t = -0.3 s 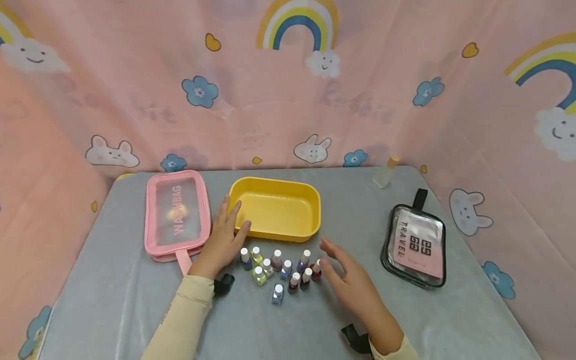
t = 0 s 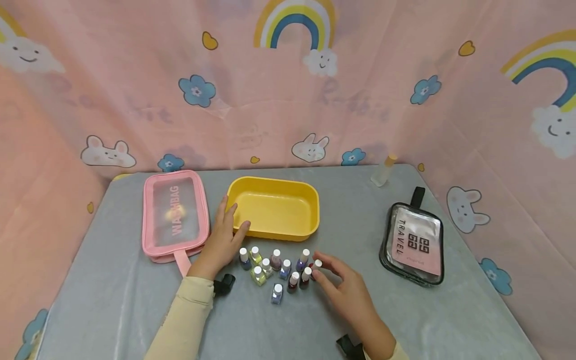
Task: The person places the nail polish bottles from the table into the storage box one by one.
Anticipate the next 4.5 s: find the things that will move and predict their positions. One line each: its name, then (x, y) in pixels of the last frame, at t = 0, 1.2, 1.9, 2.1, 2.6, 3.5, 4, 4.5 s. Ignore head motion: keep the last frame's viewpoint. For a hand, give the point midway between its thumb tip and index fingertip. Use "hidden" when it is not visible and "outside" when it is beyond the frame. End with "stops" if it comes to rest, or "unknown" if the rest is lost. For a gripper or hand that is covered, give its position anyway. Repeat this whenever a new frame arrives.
red nail polish bottle: (316, 268) (313, 213) (307, 218) (304, 220) stops
right hand: (321, 260) (323, 206) (313, 216) (311, 217) (309, 217) (315, 211) (316, 245) (311, 270)

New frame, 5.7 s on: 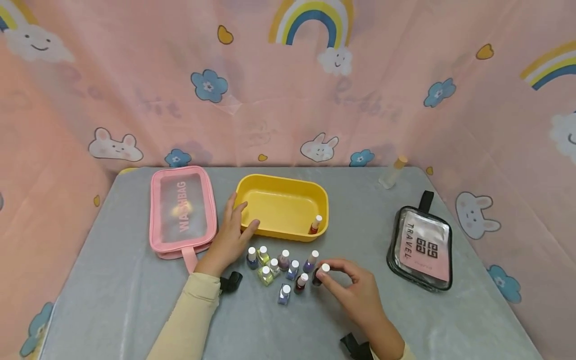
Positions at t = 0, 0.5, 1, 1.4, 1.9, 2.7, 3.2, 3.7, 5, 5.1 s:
dark brown nail polish bottle: (320, 275) (321, 213) (307, 215) (306, 220) stops
purple nail polish bottle: (311, 262) (311, 262) (311, 262) (311, 262) (311, 262) (311, 262) (311, 262) (310, 260) (311, 218) (308, 214)
right hand: (326, 266) (329, 207) (313, 210) (312, 216) (312, 218) (321, 210) (321, 244) (317, 255) (318, 215) (314, 212)

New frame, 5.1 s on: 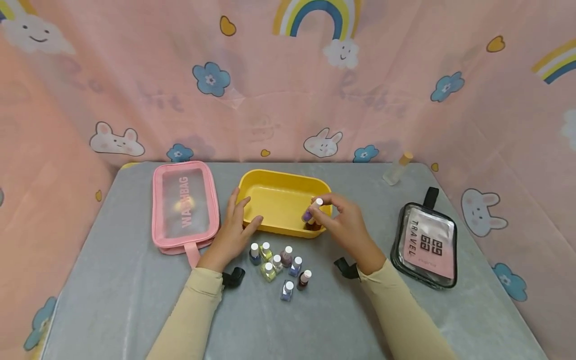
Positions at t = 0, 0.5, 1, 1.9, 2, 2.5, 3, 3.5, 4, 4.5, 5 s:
purple nail polish bottle: (311, 211) (304, 217) stops
dark maroon nail polish bottle: (304, 280) (304, 280) (304, 280) (304, 280) (304, 280) (304, 280) (304, 279) (306, 278) (318, 243) (301, 205) (297, 213)
right hand: (318, 209) (311, 213) (308, 219) (325, 236) (324, 244) (313, 270) (311, 275) (313, 274) (327, 240) (308, 205) (305, 211)

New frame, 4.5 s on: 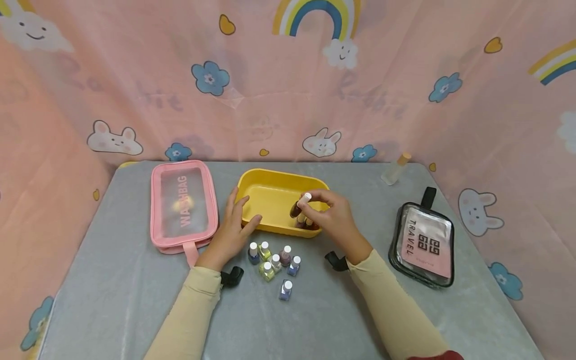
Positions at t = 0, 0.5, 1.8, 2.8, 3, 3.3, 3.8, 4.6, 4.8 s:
dark maroon nail polish bottle: (300, 205) (296, 213) (293, 218) stops
periwinkle blue nail polish bottle: (293, 266) (293, 266) (293, 266) (294, 266) (294, 266) (295, 265) (306, 229) (288, 206) (286, 210)
right hand: (307, 205) (303, 210) (314, 216) (304, 260) (304, 262) (306, 262) (317, 226) (298, 203) (296, 208)

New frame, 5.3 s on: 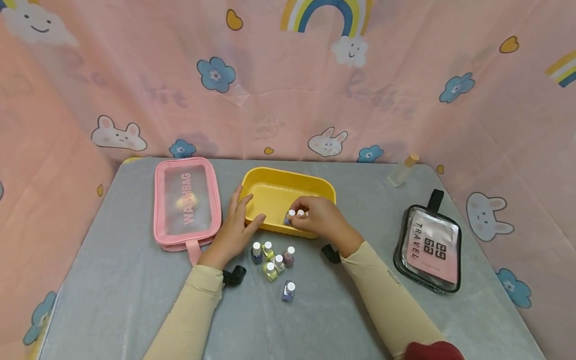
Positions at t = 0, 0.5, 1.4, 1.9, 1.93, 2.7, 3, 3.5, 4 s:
gray-blue nail polish bottle: (288, 292) (288, 292) (288, 292) (288, 291) (288, 291) (287, 208) (280, 211) (281, 215) (280, 216)
right hand: (300, 218) (297, 209) (294, 288) (294, 286) (295, 285) (295, 205) (287, 206) (286, 213) (286, 213)

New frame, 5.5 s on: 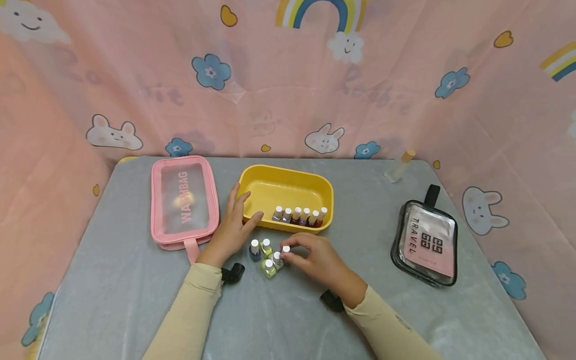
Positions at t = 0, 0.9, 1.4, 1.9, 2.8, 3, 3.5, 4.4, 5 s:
mauve nail polish bottle: (285, 255) (319, 197) stops
pale gray nail polish bottle: (277, 260) (277, 260) (277, 260) (277, 260) (277, 260) (277, 260) (275, 261) (286, 222) (268, 207)
right hand: (290, 252) (327, 193) (327, 195) (325, 198) (326, 205) (306, 231) (282, 257) (294, 215) (274, 202)

